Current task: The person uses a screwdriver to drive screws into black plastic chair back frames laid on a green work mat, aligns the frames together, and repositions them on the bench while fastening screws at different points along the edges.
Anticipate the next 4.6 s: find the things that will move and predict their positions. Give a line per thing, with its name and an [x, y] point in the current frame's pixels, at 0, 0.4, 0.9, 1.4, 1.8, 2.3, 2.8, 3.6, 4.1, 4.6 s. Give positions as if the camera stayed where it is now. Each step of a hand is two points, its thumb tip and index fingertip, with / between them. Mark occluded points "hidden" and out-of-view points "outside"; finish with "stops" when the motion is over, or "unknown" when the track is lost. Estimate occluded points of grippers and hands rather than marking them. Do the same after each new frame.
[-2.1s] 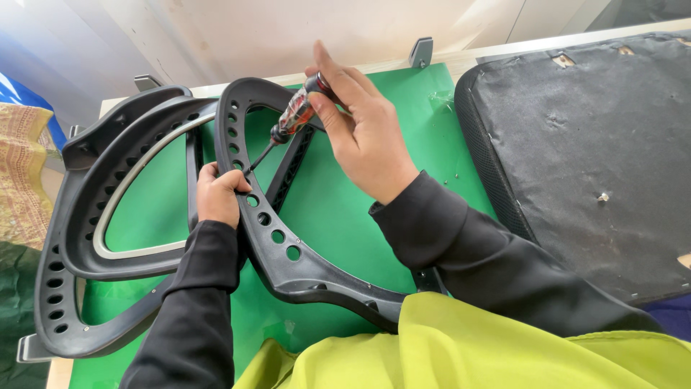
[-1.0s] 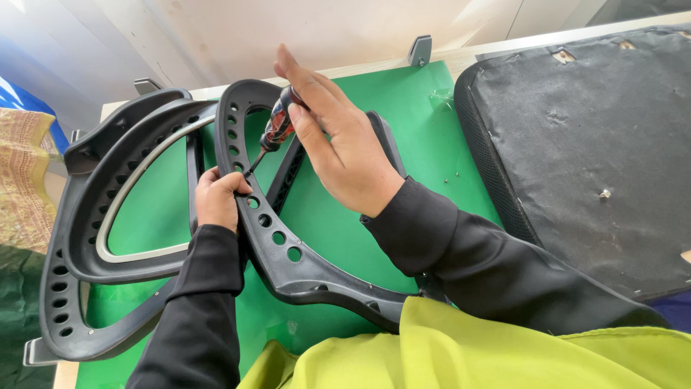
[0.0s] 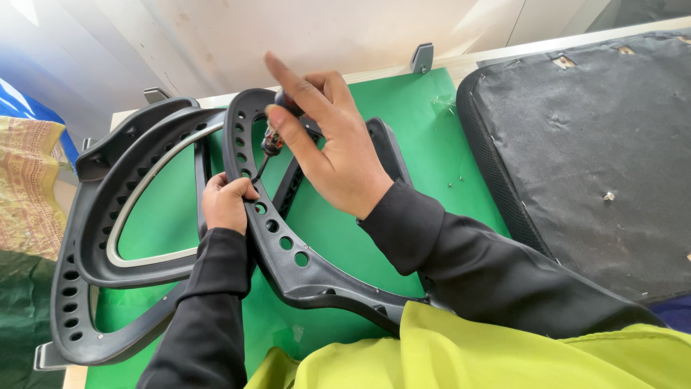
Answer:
red and black screwdriver: [273, 139] [285, 130] [272, 137] [270, 133] [265, 136] [268, 137] [270, 134] [270, 135] [262, 139] [262, 141]
right hand: [278, 119]/[273, 68] [287, 104]/[287, 47] [270, 118]/[266, 64] [272, 108]/[266, 61] [266, 110]/[254, 54] [269, 114]/[256, 68] [268, 110]/[264, 61] [288, 109]/[274, 62] [281, 116]/[263, 67] [283, 119]/[266, 72]

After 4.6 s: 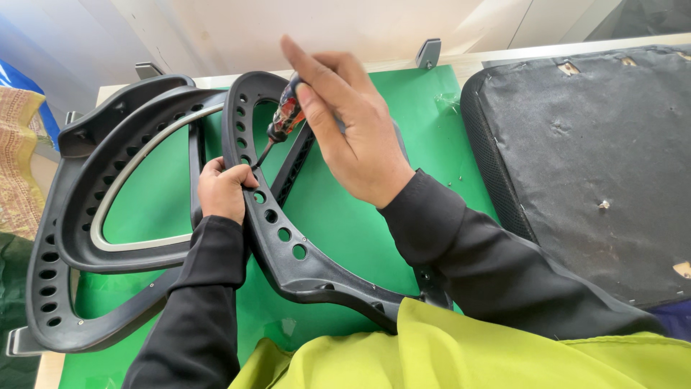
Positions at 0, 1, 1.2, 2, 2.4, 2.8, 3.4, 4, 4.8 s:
red and black screwdriver: [283, 121] [280, 120] [279, 122] [290, 132] [319, 126] [445, 211] [473, 264] [448, 229] [444, 236]
left hand: [249, 174]/[241, 160] [248, 174]/[241, 161] [247, 175]/[240, 162] [246, 174]/[240, 161] [246, 175]/[240, 159] [249, 172]/[244, 158] [258, 174]/[251, 159] [246, 188]/[244, 160] [245, 191]/[248, 168]
right hand: [305, 101]/[294, 49] [291, 101]/[291, 41] [289, 104]/[286, 46] [299, 121]/[304, 65] [350, 98]/[369, 60] [467, 142]/[456, 140] [431, 221]/[438, 219] [425, 247]/[416, 227] [425, 253]/[414, 226]

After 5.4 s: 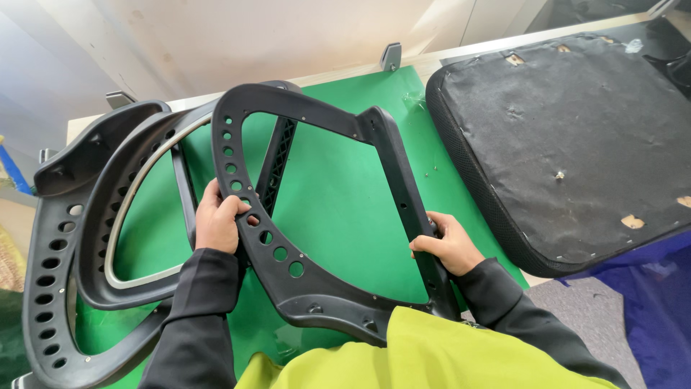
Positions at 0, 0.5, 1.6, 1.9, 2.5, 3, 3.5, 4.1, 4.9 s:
red and black screwdriver: [434, 228] hidden [570, 176] [630, 164] [636, 181] [637, 155] [551, 171] [597, 176] [593, 178]
black plastic chair frame with holes: [325, 210] [332, 210] [455, 157] [535, 138] [542, 141] [557, 134] [561, 123] [574, 124] [576, 125]
black plastic chair frame with silver trim: [176, 199] [176, 199] [176, 199] [176, 199] [176, 199] [176, 199] [175, 201] [170, 204] [164, 217]
left hand: [240, 203]/[238, 177] [246, 194]/[245, 172] [353, 172]/[350, 155] [348, 186]/[350, 173] [286, 199]/[285, 183] [242, 213]/[244, 199] [235, 222]/[221, 209] [253, 222]/[222, 213] [264, 216]/[241, 217]
right hand: [413, 243]/[406, 230] [421, 253]/[412, 240] [552, 193]/[530, 192] [599, 170]/[591, 174] [601, 172]/[616, 183] [596, 153]/[608, 161] [520, 182]/[538, 161] [558, 188]/[576, 170] [557, 188]/[577, 173]

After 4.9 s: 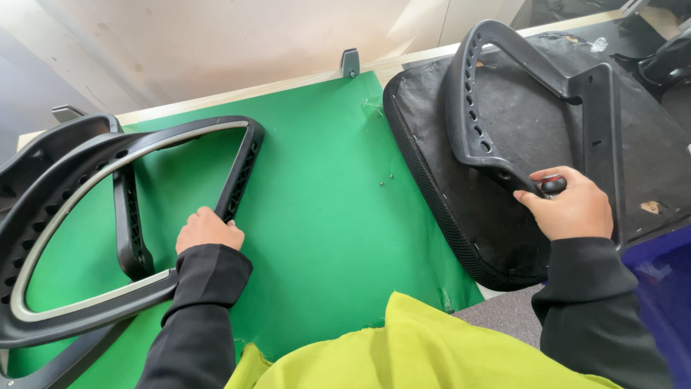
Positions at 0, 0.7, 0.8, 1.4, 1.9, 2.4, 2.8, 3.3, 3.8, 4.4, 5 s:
red and black screwdriver: [552, 187] [556, 185] [549, 192] [459, 203] [442, 219] [451, 217] [437, 246] [379, 260] [371, 257] [372, 260] [374, 262]
black plastic chair frame with silver trim: [127, 223] [139, 221] [141, 221] [156, 228] [146, 199] [143, 173] [204, 206] [260, 195] [271, 203] [273, 204] [268, 189]
left hand: [233, 222]/[209, 223] [59, 282]/[37, 289] [42, 300]/[30, 306] [56, 322]/[61, 323] [62, 304]/[14, 286] [64, 275]/[63, 242] [102, 259]/[85, 259] [223, 289]/[214, 269] [211, 282]/[207, 265] [174, 261]/[199, 248] [186, 268]/[205, 262]
right hand: [518, 196]/[537, 182] [529, 187]/[549, 178] [527, 191]/[545, 182] [438, 196]/[444, 191] [420, 216]/[423, 209] [423, 220]/[424, 215] [407, 178]/[391, 198] [343, 206]/[351, 216] [342, 216]/[348, 224] [337, 220]/[346, 227] [341, 222]/[344, 221]

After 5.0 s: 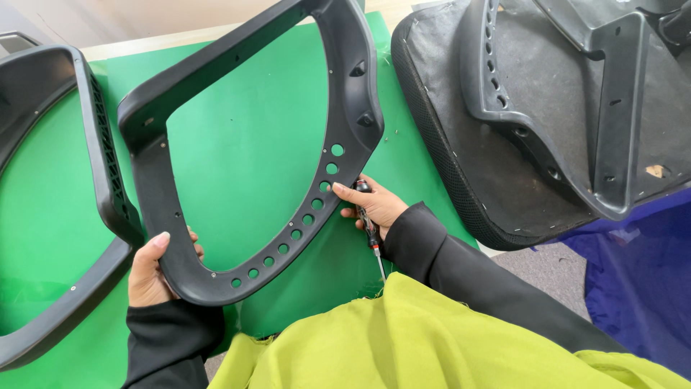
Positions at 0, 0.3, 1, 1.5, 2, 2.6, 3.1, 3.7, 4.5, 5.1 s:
red and black screwdriver: [370, 229] [370, 230] [377, 230] [371, 195] [403, 152] [398, 151] [396, 141] [413, 150] [388, 182] [418, 220]
black plastic chair frame with silver trim: [250, 146] [248, 152] [247, 170] [254, 189] [264, 172] [270, 171] [271, 169] [270, 171] [287, 171] [277, 167]
left hand: [159, 236]/[180, 229] [167, 251]/[183, 223] [168, 263]/[181, 239] [172, 280]/[191, 257] [182, 242]/[196, 241] [189, 230]/[201, 233] [191, 226]/[205, 232] [185, 218]/[201, 231] [212, 219]/[230, 234] [205, 220]/[225, 238]
right hand: [336, 186]/[337, 184] [335, 189]/[336, 178] [334, 187]/[335, 182] [343, 194]/[377, 198] [386, 151]/[393, 141] [384, 153]/[389, 149] [388, 147]/[399, 144] [394, 148]/[395, 148] [361, 180]/[363, 180] [388, 190]/[388, 190]

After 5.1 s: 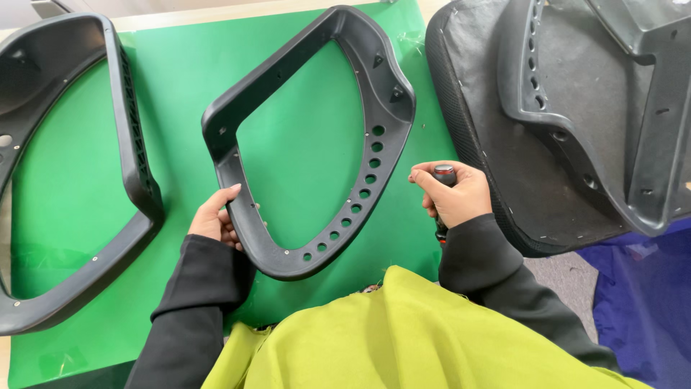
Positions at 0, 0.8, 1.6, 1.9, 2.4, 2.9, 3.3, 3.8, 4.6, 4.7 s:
red and black screwdriver: [443, 205] [449, 224] [431, 216] [386, 210] [259, 185] [256, 188] [256, 191] [258, 190] [361, 90] [410, 107]
black plastic chair frame with silver trim: [306, 143] [297, 142] [301, 142] [304, 142] [310, 140] [313, 142] [311, 141] [311, 140] [296, 155] [299, 154]
left hand: [233, 187]/[249, 207] [227, 192]/[243, 203] [229, 191]/[241, 197] [230, 190]/[242, 199] [231, 183]/[231, 193] [238, 186]/[245, 213] [236, 185]/[245, 210] [236, 185]/[245, 208] [226, 197]/[206, 228] [249, 179]/[238, 203]
right hand: [415, 173]/[415, 173] [420, 179]/[419, 182] [394, 180]/[395, 184] [341, 184]/[342, 183] [250, 202]/[249, 195] [252, 200]/[253, 195] [249, 200]/[260, 196] [250, 202]/[260, 197] [340, 108]/[342, 92] [375, 89]/[377, 71]

